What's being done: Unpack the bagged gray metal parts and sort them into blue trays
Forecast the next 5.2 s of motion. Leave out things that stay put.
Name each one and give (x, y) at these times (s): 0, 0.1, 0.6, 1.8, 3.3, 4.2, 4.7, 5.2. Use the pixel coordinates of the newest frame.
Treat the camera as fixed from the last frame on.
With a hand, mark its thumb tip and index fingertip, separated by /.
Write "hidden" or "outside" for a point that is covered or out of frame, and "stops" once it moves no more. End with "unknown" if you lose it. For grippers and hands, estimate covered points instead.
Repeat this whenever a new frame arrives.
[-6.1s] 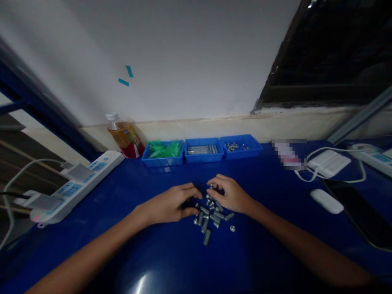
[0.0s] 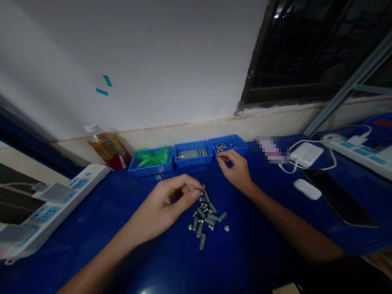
small silver screw: (217, 156) (224, 147) hidden hidden hidden hidden hidden hidden
small silver screw: hidden hidden (202, 184) (227, 145) hidden hidden hidden hidden
left hand: (197, 192)/(200, 190) (197, 190)/(201, 188) (202, 184)/(203, 183) (202, 188)/(203, 189) (199, 179)/(199, 182) (198, 181)/(202, 180) (198, 176)/(197, 173) (200, 180)/(200, 177)
right hand: (221, 158)/(218, 158) (227, 149)/(224, 149) (214, 176)/(209, 171) (229, 145)/(231, 147) (203, 183)/(201, 182) (215, 165)/(214, 162) (201, 181)/(200, 180) (206, 175)/(206, 177)

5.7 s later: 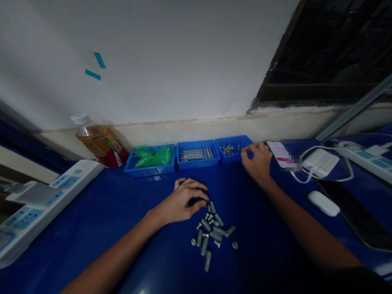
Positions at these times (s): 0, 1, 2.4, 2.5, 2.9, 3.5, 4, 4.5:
gray metal cylinder: (213, 207) (213, 207) (213, 207) (213, 207) (213, 207) (213, 207) (213, 207) (204, 195)
small silver screw: hidden hidden hidden hidden (199, 200) (202, 193) (212, 176) hidden
left hand: (205, 205)/(210, 205) (205, 194)/(202, 200) (209, 204)/(211, 204) (208, 204)/(211, 202) (201, 202)/(202, 203) (201, 195)/(203, 195) (202, 203)/(207, 196) (201, 196)/(201, 198)
right hand: (244, 152)/(244, 154) (207, 189)/(204, 192) (231, 194)/(222, 194) (234, 182)/(226, 182) (237, 157)/(236, 151) (210, 194)/(208, 189) (217, 177)/(217, 177) (206, 196)/(206, 189)

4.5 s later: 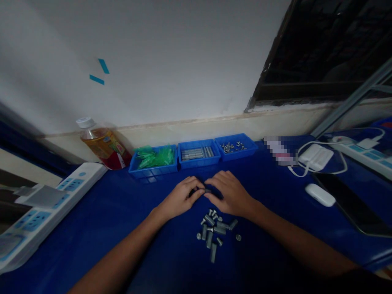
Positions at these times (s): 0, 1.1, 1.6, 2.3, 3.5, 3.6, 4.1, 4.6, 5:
gray metal cylinder: (223, 199) (223, 199) (223, 199) hidden (212, 196) (211, 197) (211, 171) hidden hidden
left hand: (204, 192)/(204, 194) (207, 202)/(209, 197) (208, 214)/(210, 202) (208, 210)/(208, 204) (210, 202)/(210, 196) (210, 202)/(209, 196) (208, 197)/(209, 188) (200, 196)/(205, 195) (201, 191)/(203, 188)
right hand: (208, 191)/(208, 185) (186, 152)/(189, 151) (185, 147)/(189, 146) (220, 199)/(216, 191) (216, 198)/(215, 200) (216, 198)/(214, 199) (212, 173)/(211, 170) (195, 149)/(194, 149) (190, 148)/(191, 147)

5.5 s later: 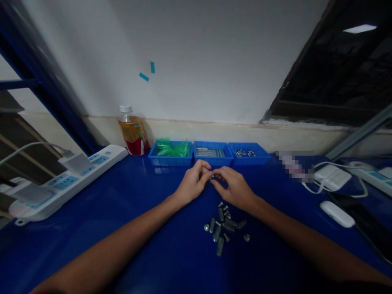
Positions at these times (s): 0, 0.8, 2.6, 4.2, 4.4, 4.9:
gray metal cylinder: (242, 224) (242, 224) hidden (235, 208) (230, 202) (228, 200)
left hand: (212, 173)/(210, 171) (226, 207)/(230, 199) unknown
right hand: (214, 181)/(212, 179) (235, 177)/(236, 175) (244, 158)/(246, 156) (239, 210)/(236, 211) (235, 207)/(231, 206) (235, 211)/(232, 204)

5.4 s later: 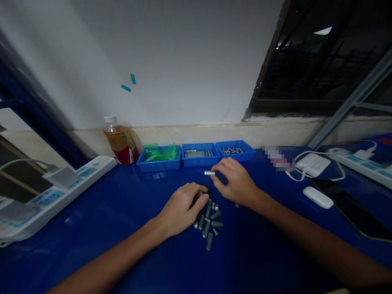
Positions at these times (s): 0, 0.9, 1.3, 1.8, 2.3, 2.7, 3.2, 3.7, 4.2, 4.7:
gray metal cylinder: (201, 222) (201, 222) (201, 222) (200, 213) (198, 209) (195, 203) (190, 150) hidden hidden hidden
gray metal cylinder: (206, 229) (206, 229) (206, 229) (206, 229) (206, 229) (206, 229) (206, 229) (204, 225) (196, 204) (199, 176)
small silver screw: (196, 225) (190, 204) (187, 196) (203, 190) (229, 147) hidden hidden hidden hidden hidden
left hand: (207, 197)/(207, 195) (194, 214)/(200, 214) (187, 198)/(188, 197) (199, 207)/(200, 199) (196, 211)/(198, 209) (192, 201)/(193, 208) (205, 232)/(208, 216) (203, 236)/(204, 222) (191, 204)/(192, 206) (197, 195)/(197, 193)
right hand: (213, 175)/(211, 174) (188, 153)/(191, 149) (191, 182)/(190, 179) (206, 190)/(208, 191) (230, 147)/(233, 147) (196, 211)/(194, 207) (191, 150)/(192, 149) (193, 153)/(189, 154) (192, 155)/(188, 157) (203, 178)/(201, 178)

